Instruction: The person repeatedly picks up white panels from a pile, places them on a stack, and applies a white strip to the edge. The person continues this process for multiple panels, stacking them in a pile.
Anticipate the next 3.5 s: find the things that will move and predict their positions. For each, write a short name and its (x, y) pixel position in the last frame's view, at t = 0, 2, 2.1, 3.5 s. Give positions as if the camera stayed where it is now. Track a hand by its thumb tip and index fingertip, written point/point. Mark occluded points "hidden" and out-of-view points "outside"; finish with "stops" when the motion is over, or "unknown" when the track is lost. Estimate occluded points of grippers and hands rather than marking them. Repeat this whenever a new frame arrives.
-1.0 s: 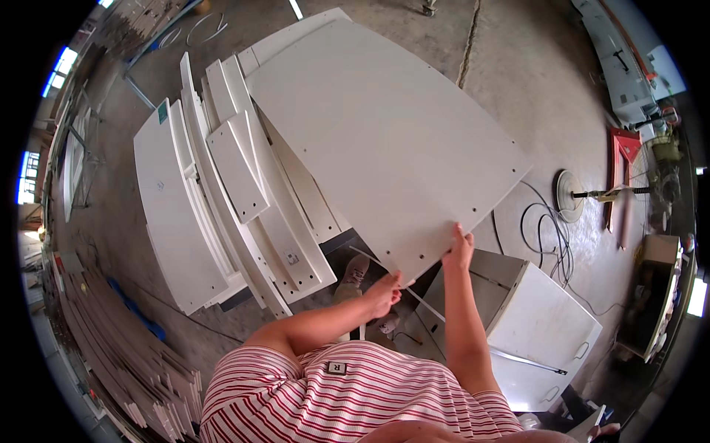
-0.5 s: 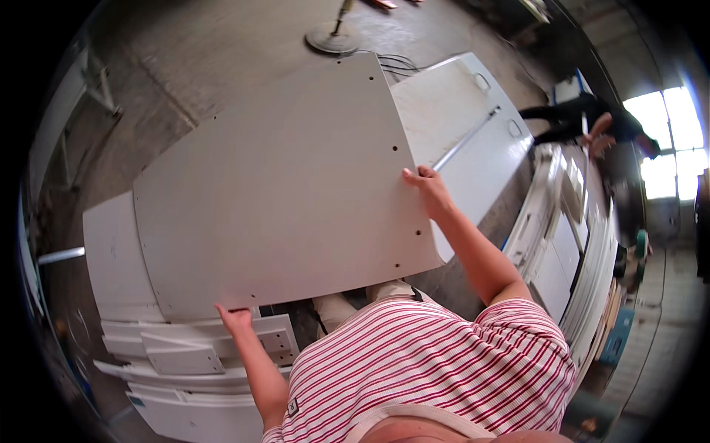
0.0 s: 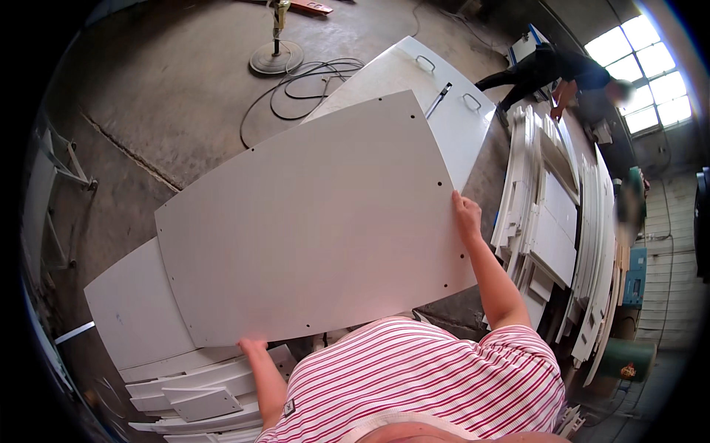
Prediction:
large white panel: (316, 221) (335, 144) stops
large white grooved panel: (133, 305) (183, 308) (181, 306) (250, 224)
left hand: (251, 322)/(246, 308) (300, 375)/(306, 369) (302, 375)/(307, 369) (219, 347)/(227, 326)
right hand: (456, 193)/(455, 209) (236, 296)/(241, 296) (236, 297)/(241, 297) (354, 207)/(351, 201)

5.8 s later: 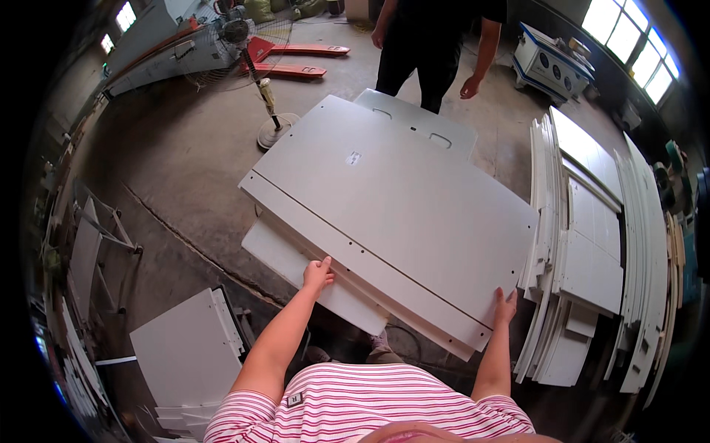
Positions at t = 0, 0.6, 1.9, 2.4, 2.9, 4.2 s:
large white grooved panel: (388, 210) (390, 219) (417, 205) (408, 202) (411, 201) (412, 192)
white plastic strap: (299, 310) (299, 310) (299, 310) (299, 310) (311, 280) (324, 214)
left hand: (326, 259)/(327, 268) (329, 268)/(326, 266) (374, 278)/(373, 278) (351, 283)/(350, 282) (289, 301)/(309, 294) (294, 272)/(285, 246)
right hand: (498, 289)/(515, 288) (491, 296)/(507, 292) (530, 287)/(517, 289) (522, 290)/(515, 296) (517, 292)/(526, 289) (351, 198)/(346, 192)

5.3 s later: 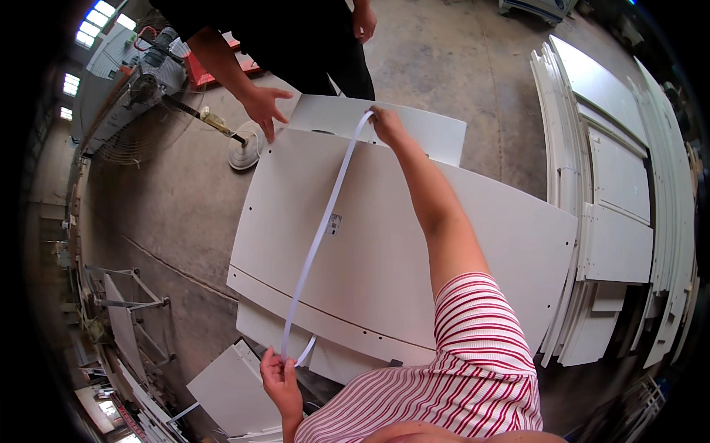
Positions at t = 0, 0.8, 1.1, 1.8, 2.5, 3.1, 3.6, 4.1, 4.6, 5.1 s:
large white grooved panel: (388, 244) (388, 244) (388, 244) (388, 244) (388, 244) (388, 244) (402, 233) (406, 219) (400, 221) (391, 217)
white plastic strap: (324, 221) (360, 226) (409, 270) (412, 220) (326, 223) (221, 199) stops
left hand: (289, 364)/(272, 350) (304, 365)/(283, 355) (312, 377)/(295, 366) (348, 405)/(339, 399) (346, 408)/(340, 403) (344, 394)/(337, 387) (348, 394)/(343, 385) (349, 392)/(345, 385) (342, 395)/(338, 388) (341, 375)/(343, 373)
right hand: (371, 117)/(368, 115) (430, 251)/(436, 231) (399, 258)/(418, 231) (382, 126)/(386, 116) (379, 139)/(376, 122) (390, 330)/(382, 310) (500, 313)/(520, 299) (535, 310)/(531, 313) (542, 310)/(533, 313) (539, 314)/(531, 314)

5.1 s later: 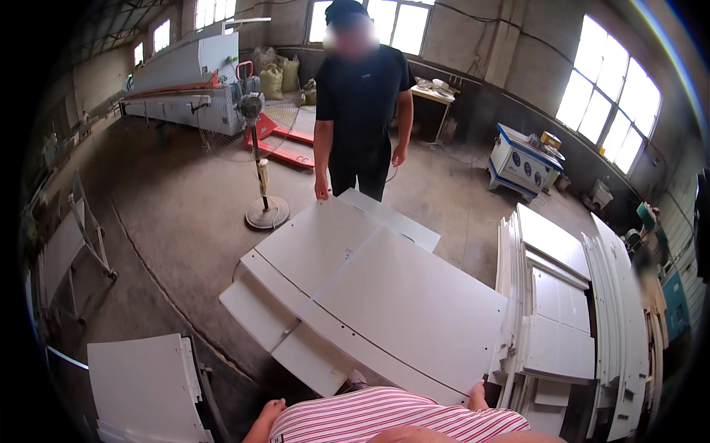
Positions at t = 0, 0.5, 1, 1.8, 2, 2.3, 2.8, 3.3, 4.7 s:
large white grooved panel: (377, 288) (370, 291) (329, 265) (320, 246) (320, 246) (320, 246) (320, 246) (320, 246) (313, 262)
white plastic strap: (286, 336) (286, 336) (286, 336) (238, 307) (268, 287) (317, 255) (338, 237) (328, 253) (346, 265)
left hand: (288, 400)/(288, 403) (295, 382)/(303, 387) (287, 373)/(292, 382) (215, 301)/(206, 296) (267, 281)/(268, 267) (252, 293)/(247, 278) (257, 291)/(250, 286) (246, 314)/(233, 313) (315, 372)/(317, 378)
right hand: (484, 377)/(476, 385) (462, 373)/(449, 379) (386, 337)/(374, 349) (345, 333)/(350, 338) (299, 286)/(289, 272) (353, 232)/(352, 230) (394, 197)/(393, 197) (376, 219)/(376, 216) (384, 325)/(394, 304)

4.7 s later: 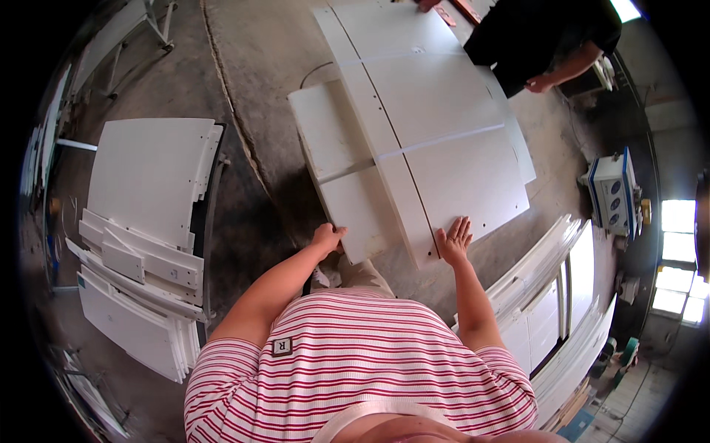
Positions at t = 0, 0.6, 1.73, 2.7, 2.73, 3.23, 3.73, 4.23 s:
large white grooved panel: (433, 127) (457, 138) (457, 138) (457, 138) (457, 138) hidden hidden hidden
large white panel: (150, 177) (150, 177) (150, 177) (150, 177) (150, 177) (156, 179) (155, 175) (160, 166)
left hand: (343, 228)/(340, 234) (284, 293)/(277, 289) (278, 322)/(278, 321) (243, 357)/(244, 359) (248, 359)/(249, 361) (279, 359)/(282, 360) (232, 324)/(238, 323) (189, 263)/(196, 263)
right hand: (439, 230)/(461, 218) (443, 225)/(461, 215) (354, 262)/(350, 255) (206, 216)/(210, 218) (204, 214)/(207, 217) (204, 210)/(205, 211) (220, 197)/(221, 199) (229, 176)/(231, 175)

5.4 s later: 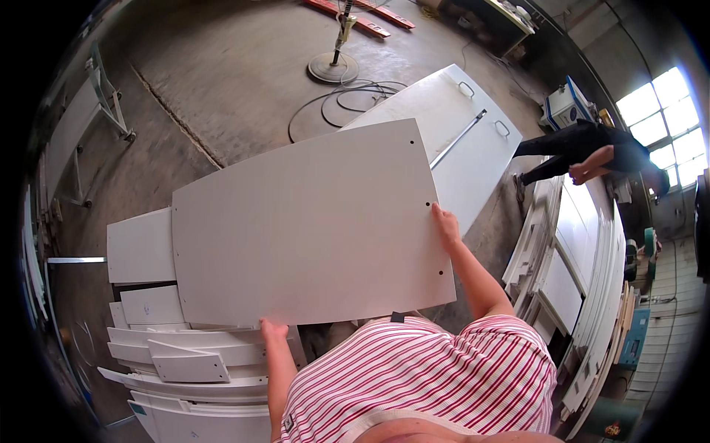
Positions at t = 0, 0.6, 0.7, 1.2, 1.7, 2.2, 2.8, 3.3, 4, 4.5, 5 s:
large white panel: (311, 227) (347, 219) (355, 221) (417, 193) (449, 174) (435, 152) stops
narrow white panel with green sticker: (200, 426) (200, 426) (200, 426) (200, 426) (200, 426) (200, 426) (225, 442) (231, 439) (257, 355) (351, 270) (490, 186)
left hand: (262, 310)/(270, 299) (286, 311)/(298, 300) (289, 312)/(300, 301) (347, 246)/(356, 240) (431, 221)/(425, 221) (335, 364)/(336, 365) (304, 436)/(304, 429) (309, 411)/(306, 406) (250, 408)/(248, 391) (310, 323)/(317, 308) (430, 191)/(429, 193)
right hand: (435, 205)/(431, 221) (466, 208)/(460, 221) (470, 211)/(464, 224) (511, 245)/(504, 256) (515, 252)/(521, 245) (465, 170)/(464, 164) (369, 278)/(369, 278) (300, 362)/(301, 361) (314, 275)/(320, 278) (473, 221)/(460, 235) (527, 251)/(523, 263)

